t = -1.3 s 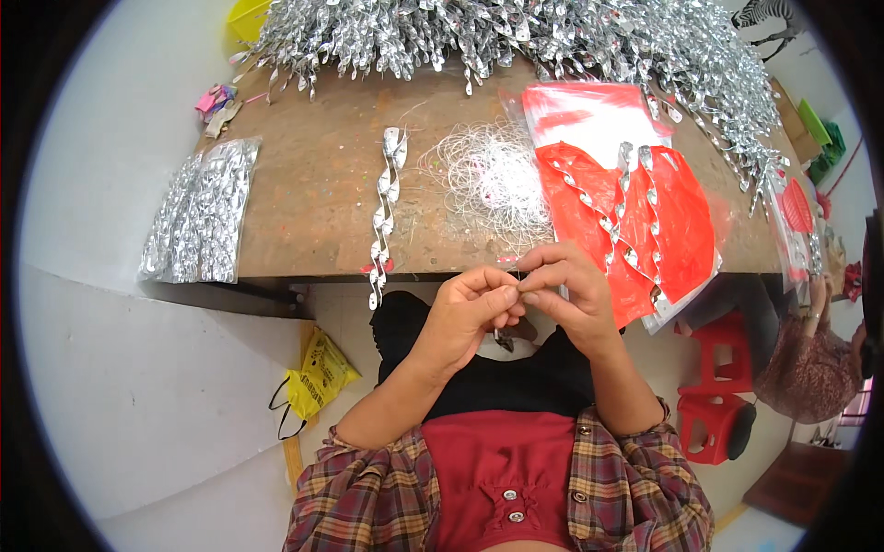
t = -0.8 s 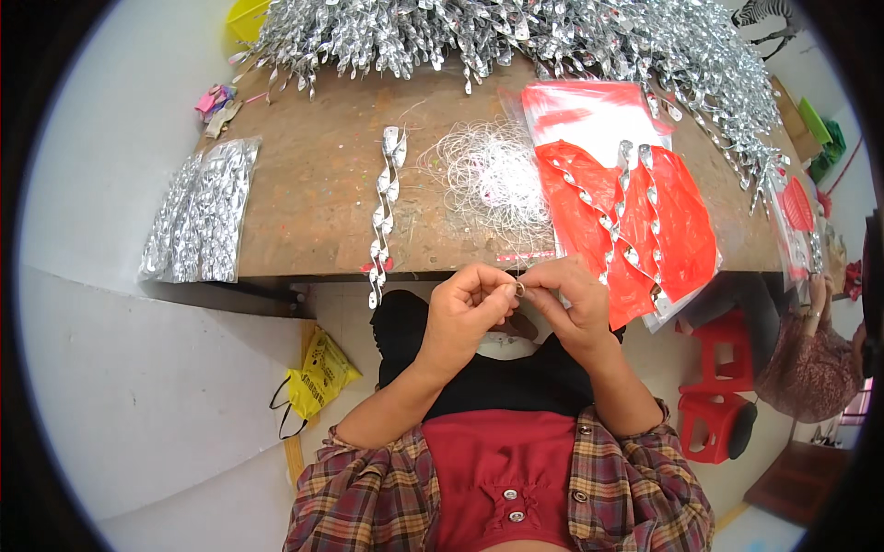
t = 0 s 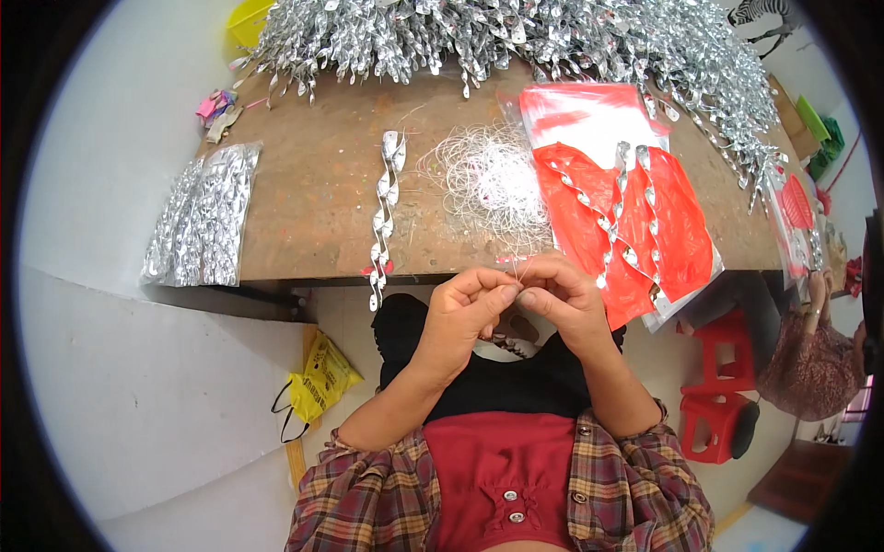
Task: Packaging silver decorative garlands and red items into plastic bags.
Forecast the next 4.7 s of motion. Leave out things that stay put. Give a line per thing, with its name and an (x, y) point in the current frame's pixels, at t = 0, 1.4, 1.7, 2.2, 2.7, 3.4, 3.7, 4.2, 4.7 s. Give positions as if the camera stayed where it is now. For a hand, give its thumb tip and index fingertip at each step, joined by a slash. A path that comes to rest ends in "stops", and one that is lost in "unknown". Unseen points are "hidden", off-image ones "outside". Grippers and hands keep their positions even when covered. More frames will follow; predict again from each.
silver spiral garland: (500, 341) (371, 226) (373, 208) (364, 215) (363, 232) stops
silver spiral garland: (616, 214) (616, 214) (616, 214) (618, 213) (439, 295) (429, 298) (474, 295) (483, 297) (487, 300)
thin silver string: (518, 282) (377, 126) (388, 125) (406, 124) hidden hidden hidden hidden hidden
left hand: (506, 290)/(511, 288) (374, 209)/(365, 198) (395, 223)/(376, 200) (389, 240)/(370, 214) (394, 200)/(414, 189) (447, 260)/(434, 223) (479, 286)/(485, 249) (492, 295)/(501, 260) (496, 302)/(501, 271)
right hand: (524, 295)/(518, 273) (625, 232)/(621, 223) (627, 229)/(624, 220) (616, 257)/(607, 248) (483, 377)/(467, 371) (528, 279)/(524, 274) (535, 287)/(538, 276) (530, 282)/(537, 252) (528, 283)/(535, 252)

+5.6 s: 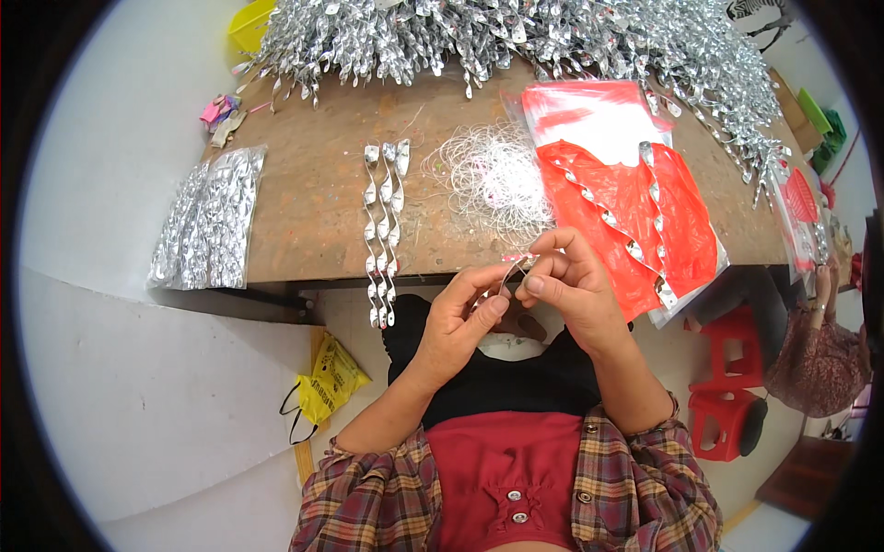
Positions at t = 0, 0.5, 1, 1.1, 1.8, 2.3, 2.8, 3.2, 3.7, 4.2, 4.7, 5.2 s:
silver spiral garland: (495, 298) (501, 305) (500, 309) (501, 307) (504, 310) (511, 292) (475, 302) (448, 319) (487, 356) (441, 339) (442, 335) (437, 333)
thin silver string: (528, 262) (520, 285) (514, 292) (514, 289) (516, 293) (530, 279) (526, 269) (508, 281) (513, 312) (520, 294) (506, 295) (504, 290)
left hand: (502, 302)/(506, 269) (508, 316)/(513, 284) (505, 293)/(507, 288) (502, 289)/(504, 287) (508, 294)/(507, 292) (526, 297)/(524, 267) (480, 314)/(499, 279) (461, 329)/(475, 294) (504, 344)/(519, 335) (502, 312)/(506, 307) (500, 304)/(504, 302) (495, 297)/(503, 292)
right hand: (534, 279)/(536, 247) (530, 290)/(526, 270) (524, 302)/(518, 284) (526, 296)/(519, 279) (527, 293)/(519, 284) (548, 258)/(536, 265) (568, 240)/(555, 247) (565, 242)/(552, 248) (531, 279)/(521, 288) (540, 272)/(525, 271) (519, 300)/(514, 286) (517, 295)/(514, 291)

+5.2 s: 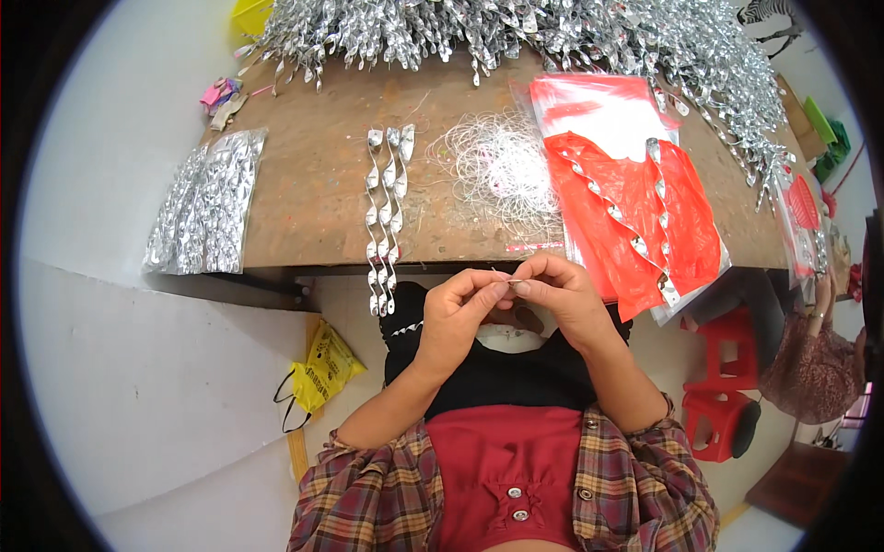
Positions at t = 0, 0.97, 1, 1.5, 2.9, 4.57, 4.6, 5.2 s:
silver spiral garland: (439, 322) (450, 323) (451, 323) (449, 321) (453, 323) (473, 345) (478, 346) (363, 224)
thin silver string: (510, 280) (515, 287) (515, 287) (515, 291) (518, 295) (579, 297) (571, 314) hidden
left hand: (500, 287)/(508, 282) (505, 290)/(509, 288) (505, 289)/(510, 287) (505, 290)/(507, 288) (505, 295)/(507, 293) (535, 346)/(555, 332) (532, 343)/(550, 327) (365, 196)/(361, 180)
right hand: (523, 285)/(520, 281) (523, 290)/(525, 282) (525, 291)/(526, 282) (524, 293)/(521, 285) (524, 293)/(524, 284) (610, 223)/(610, 221) (628, 217)/(626, 215) (596, 241)/(593, 224)

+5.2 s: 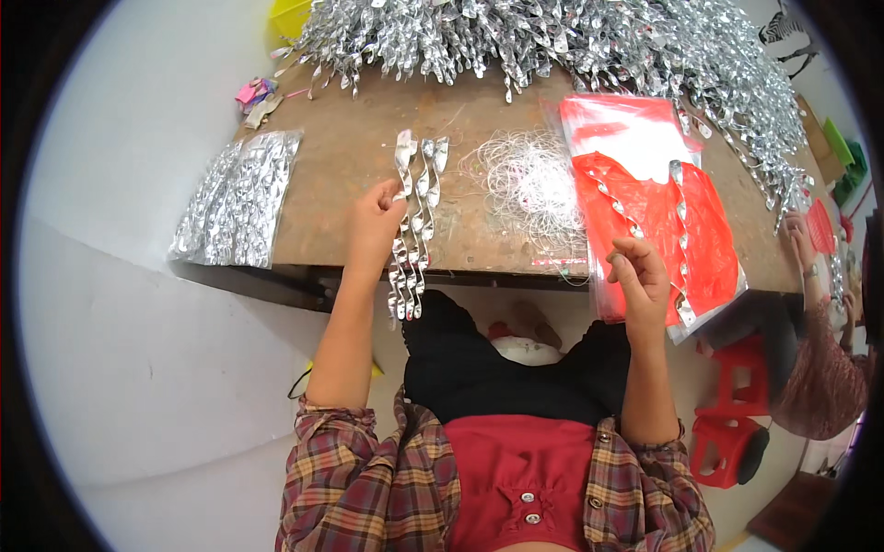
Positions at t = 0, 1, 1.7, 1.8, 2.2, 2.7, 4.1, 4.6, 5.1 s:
silver spiral garland: (399, 228) (414, 216) (402, 200) (410, 211) (404, 205) stops
bunch of silver spiral garlands: hidden hidden (581, 3) (581, 3) (581, 3) (553, 5) outside (549, 0) (597, 61)
left hand: (403, 202)/(399, 186) (399, 202)/(397, 191) (392, 231)/(388, 218) (403, 234)/(400, 220) (390, 216)/(390, 208) (390, 218)/(390, 212) (393, 213)/(392, 207) (391, 214)/(391, 209) (385, 211)/(387, 206)
right hand: (621, 259)/(619, 242) (643, 197)/(643, 193) (584, 15)/outside (581, 6)/outside (568, 9)/(562, 3) (538, 9)/(567, 6) (540, 16)/outside (565, 41)/outside (642, 123)/(617, 66)

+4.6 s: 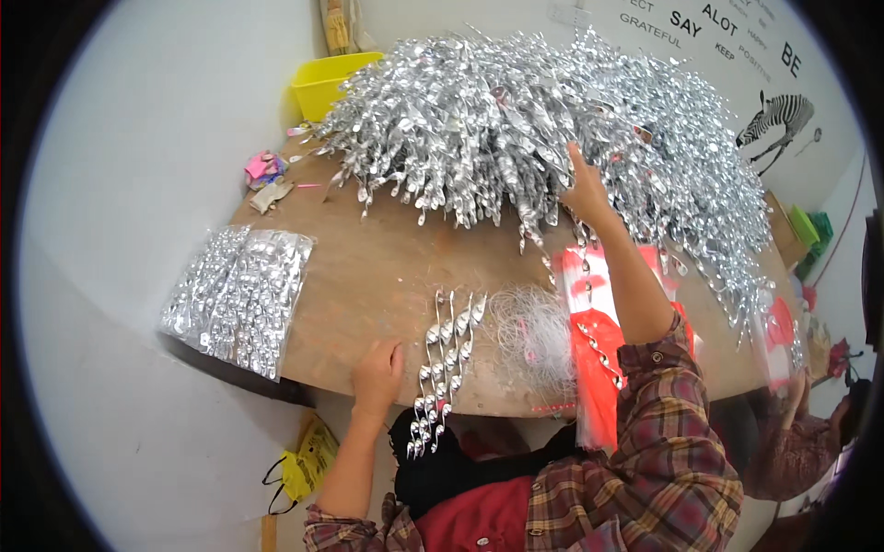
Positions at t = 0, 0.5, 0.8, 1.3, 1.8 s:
bunch of silver spiral garlands: (573, 159) (608, 235) (604, 275) (609, 291) (609, 291)
silver spiral garland: hidden (482, 224) (482, 256) (440, 264) (469, 236)
left hand: (399, 350)/(399, 344) (394, 346)/(394, 339) (397, 344)/(394, 337) (465, 389)/(449, 341) (463, 384)/(459, 346)
right hand: (572, 190)/(576, 141) (629, 276)/(618, 227) (630, 321)/(626, 278) (496, 267)/(464, 250) (508, 218)/(501, 216)

